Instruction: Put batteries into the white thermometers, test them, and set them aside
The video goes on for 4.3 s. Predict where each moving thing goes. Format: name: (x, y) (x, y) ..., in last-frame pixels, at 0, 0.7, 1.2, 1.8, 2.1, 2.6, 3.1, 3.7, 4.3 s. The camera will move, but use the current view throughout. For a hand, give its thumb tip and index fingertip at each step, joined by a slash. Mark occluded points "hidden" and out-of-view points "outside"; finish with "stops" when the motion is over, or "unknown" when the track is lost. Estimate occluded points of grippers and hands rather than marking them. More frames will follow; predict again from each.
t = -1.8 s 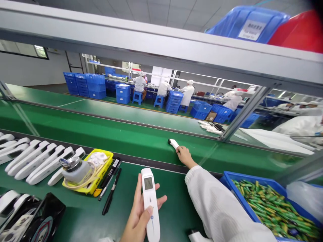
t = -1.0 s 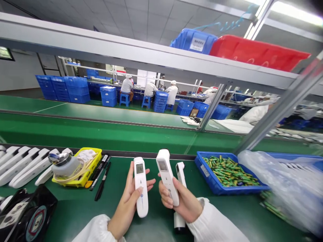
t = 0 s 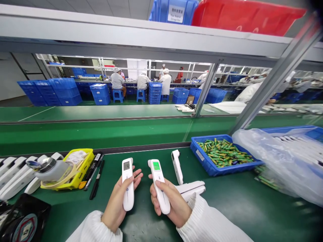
white infrared thermometer: (128, 184) (136, 184) (134, 184) (135, 185) (136, 185) (136, 184) (131, 181) stops
white infrared thermometer: (159, 186) (152, 190) (151, 190) (152, 190) (152, 191) (152, 191) (145, 184) stops
left hand: (134, 175)/(132, 166) (145, 186)/(140, 173) (145, 185)/(139, 172) (145, 186)/(138, 167) (146, 185)/(138, 167) (147, 185)/(141, 171) (143, 183)/(137, 170) (143, 186)/(134, 165) (143, 186)/(137, 167)
right hand: (156, 179)/(151, 176) (148, 191)/(144, 181) (149, 191)/(143, 183) (148, 191)/(144, 186) (149, 188)/(144, 189) (149, 186)/(143, 189) (144, 194)/(140, 196) (142, 201)/(141, 207) (142, 198)/(144, 209)

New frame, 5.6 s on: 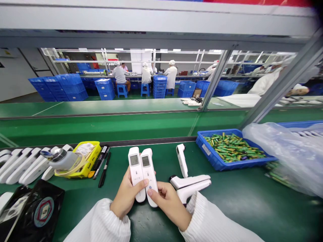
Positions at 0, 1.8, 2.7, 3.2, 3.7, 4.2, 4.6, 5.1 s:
white infrared thermometer: (182, 160) (182, 160) (182, 160) (187, 156) (141, 164) (137, 162) (148, 172) (149, 174)
pair of green batteries: hidden hidden hidden hidden (229, 133) (177, 158) (162, 182) (163, 185)

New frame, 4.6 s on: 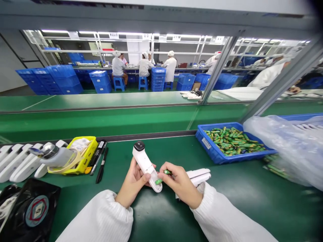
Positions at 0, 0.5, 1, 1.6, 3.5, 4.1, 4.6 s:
white infrared thermometer: (147, 167) (148, 170) (143, 166) (137, 161) (122, 153) (118, 159) (118, 159)
white infrared thermometer: (197, 173) (197, 173) (197, 173) (197, 173) (197, 173) (192, 182) (140, 174)
pair of green batteries: (163, 177) (163, 180) (159, 179) (158, 185) hidden hidden hidden
left hand: (151, 171)/(145, 154) (154, 176)/(147, 159) (149, 169)/(144, 157) (145, 167)/(141, 154) (121, 159)/(121, 147) (173, 191)/(180, 176) (135, 154)/(141, 149)
right hand: (158, 171)/(163, 177) (157, 181)/(155, 178) (157, 180)/(149, 168) (152, 191)/(148, 168) (209, 141)/(208, 137) (212, 137)/(211, 138) (212, 134)/(210, 132)

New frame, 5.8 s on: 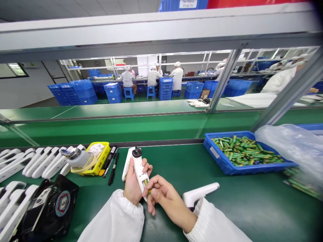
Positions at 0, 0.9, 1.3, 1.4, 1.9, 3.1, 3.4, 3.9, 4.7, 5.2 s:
white infrared thermometer: (141, 173) (147, 177) (146, 163) (145, 162) (140, 165) stops
white infrared thermometer: (199, 193) (199, 193) (199, 193) (199, 193) (199, 193) (153, 185) (152, 184) (149, 181) stops
pair of green batteries: hidden hidden hidden hidden hidden (223, 140) (180, 162) (161, 195) (156, 188) (152, 195)
left hand: (135, 157)/(140, 163) (141, 159)/(149, 166) (152, 164)/(145, 151) (149, 165)/(145, 153) (169, 185)/(176, 174) (150, 163)/(156, 163) (147, 161)/(153, 162) (143, 162)/(151, 163) (139, 158)/(146, 158) (138, 159)/(148, 162)
right hand: (153, 187)/(150, 189) (143, 198)/(157, 193) (191, 159)/(187, 157) (216, 151)/(210, 148) (220, 150)/(222, 144) (223, 133)/(222, 134) (181, 159)/(180, 155) (156, 194)/(153, 192) (163, 186)/(159, 175) (148, 208)/(156, 196)

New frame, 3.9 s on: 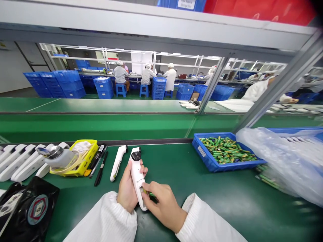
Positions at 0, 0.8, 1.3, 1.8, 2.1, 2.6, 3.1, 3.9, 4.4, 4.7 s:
white infrared thermometer: (118, 163) (118, 163) (118, 163) (118, 163) (120, 154) (137, 160) (152, 169) (144, 174) (143, 175) (139, 174)
white infrared thermometer: (133, 154) (133, 154) (133, 154) (133, 154) (133, 160) (146, 166) (163, 175) (169, 172) stops
white infrared thermometer: (139, 180) (136, 178) (138, 179) (145, 176) (156, 162) (169, 153) (172, 157) stops
pair of green batteries: (150, 194) (145, 187) (141, 194) (146, 188) (159, 170) hidden hidden hidden hidden hidden
left hand: (133, 161)/(141, 163) (129, 158)/(137, 157) (128, 159)/(139, 161) (140, 161)/(149, 163) (136, 162)/(133, 155) (145, 172)/(146, 170) (155, 173)/(159, 168) (149, 165)/(152, 169) (147, 164)/(142, 152) (144, 165)/(139, 154)
right hand: (145, 193)/(142, 191) (153, 185)/(149, 174) (137, 208)/(145, 195) (143, 195)/(155, 191) (157, 171)/(167, 174) (169, 166)/(166, 166) (161, 170)/(162, 168) (166, 166)/(162, 159) (166, 165)/(163, 165) (168, 162)/(163, 161)

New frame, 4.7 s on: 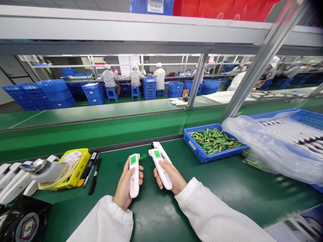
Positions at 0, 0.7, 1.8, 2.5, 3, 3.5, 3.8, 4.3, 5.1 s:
white infrared thermometer: (134, 175) (139, 172) (140, 173) (141, 173) (136, 173) (133, 173) (133, 173) (134, 173) (137, 174)
white infrared thermometer: (160, 169) (154, 169) (155, 169) (155, 169) (148, 172) (144, 170) (144, 170) (145, 171) (150, 171)
left hand: (136, 166)/(132, 155) (144, 172)/(132, 152) (145, 173)/(133, 153) (143, 172)/(133, 153) (148, 174)/(128, 153) (144, 171)/(127, 154) (144, 171)/(125, 153) (145, 171)/(127, 154) (149, 174)/(130, 154)
right hand: (158, 159)/(155, 159) (151, 172)/(149, 159) (154, 171)/(149, 160) (154, 171)/(150, 159) (149, 175)/(147, 159) (145, 183)/(149, 189) (145, 183)/(144, 187) (143, 184)/(144, 192) (139, 192)/(135, 181)

